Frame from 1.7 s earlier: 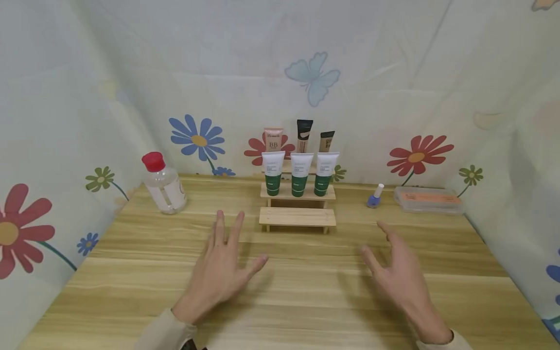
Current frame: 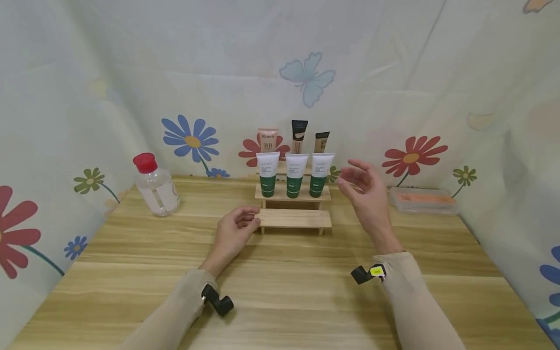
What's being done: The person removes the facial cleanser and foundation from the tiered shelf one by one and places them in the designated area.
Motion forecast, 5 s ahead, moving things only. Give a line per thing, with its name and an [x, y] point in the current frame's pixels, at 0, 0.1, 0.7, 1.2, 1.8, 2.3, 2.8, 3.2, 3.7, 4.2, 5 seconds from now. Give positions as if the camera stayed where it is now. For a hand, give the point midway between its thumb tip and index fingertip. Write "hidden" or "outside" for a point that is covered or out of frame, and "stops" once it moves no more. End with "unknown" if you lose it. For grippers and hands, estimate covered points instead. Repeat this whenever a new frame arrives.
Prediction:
white and green facial cleanser tube: [319, 174] [319, 174] [319, 174] [320, 174] [331, 170] [370, 167] [428, 179] [448, 197] [450, 218] [440, 228] [430, 239]
right hand: [337, 169] [334, 168] [322, 168] [315, 172] [328, 168] [366, 166] [420, 178] [443, 193] [441, 213] [433, 220] [425, 229]

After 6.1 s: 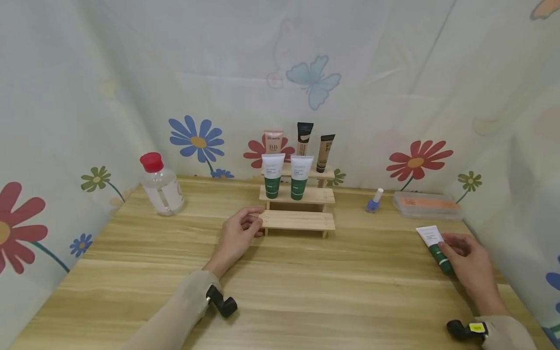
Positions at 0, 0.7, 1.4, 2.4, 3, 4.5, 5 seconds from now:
white and green facial cleanser tube: [300, 177] [300, 177] [300, 177] [300, 177] [299, 177] [373, 176] [414, 189]
right hand: [433, 235] [441, 222] [385, 180] [306, 170] [296, 174] [368, 174] [407, 185]

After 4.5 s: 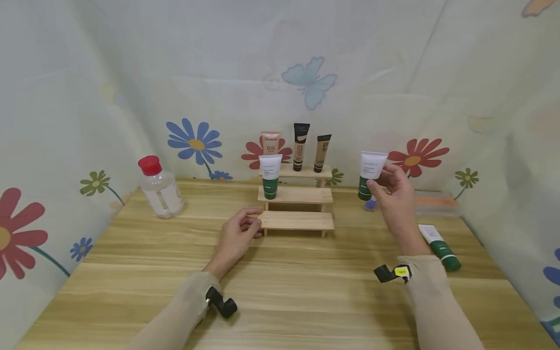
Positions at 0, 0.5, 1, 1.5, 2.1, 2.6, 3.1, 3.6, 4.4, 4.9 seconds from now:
white and green facial cleanser tube: [369, 175] [411, 187] [417, 217] [407, 238] [402, 243] stops
right hand: [364, 173] [404, 183] [410, 211] [400, 229] [395, 235] [395, 234] [406, 229] [416, 216] [374, 185] [328, 176]

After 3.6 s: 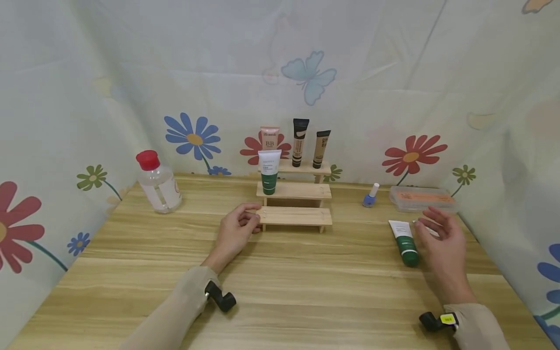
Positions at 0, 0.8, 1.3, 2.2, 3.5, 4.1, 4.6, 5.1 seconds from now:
white and green facial cleanser tube: [270, 172] [270, 172] [270, 172] [269, 171] [275, 169] [309, 159] [344, 157] [372, 159]
right hand: [413, 212] [372, 182] [327, 172] [271, 167] [271, 165] [305, 157] [339, 155] [365, 157]

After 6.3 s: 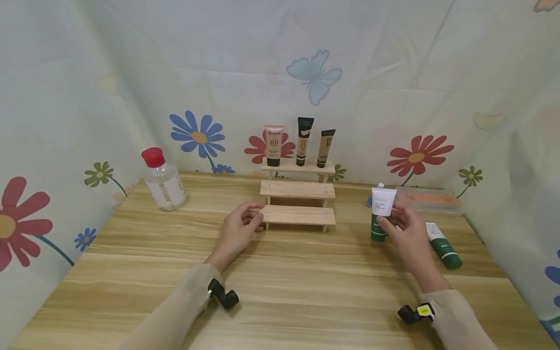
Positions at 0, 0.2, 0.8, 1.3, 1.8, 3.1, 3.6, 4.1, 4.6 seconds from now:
white and green facial cleanser tube: [381, 214] [378, 220] [373, 229] [371, 233] stops
right hand: [375, 207] [372, 213] [365, 221] [363, 222] [370, 220] [348, 163] [333, 150] [325, 147] [321, 147]

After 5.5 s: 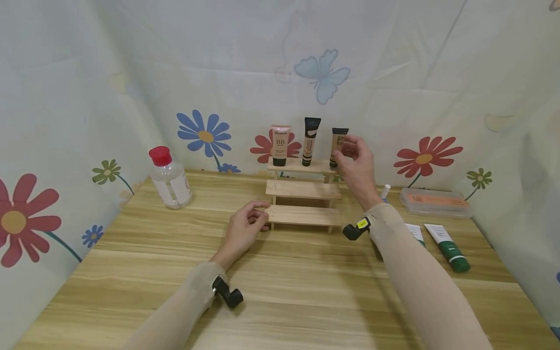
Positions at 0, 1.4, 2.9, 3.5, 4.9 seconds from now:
small tan foundation tube with black cap: [337, 147] [419, 154] [478, 246] [483, 283] [473, 297]
right hand: [331, 145] [411, 151] [468, 238] [471, 269] [465, 282]

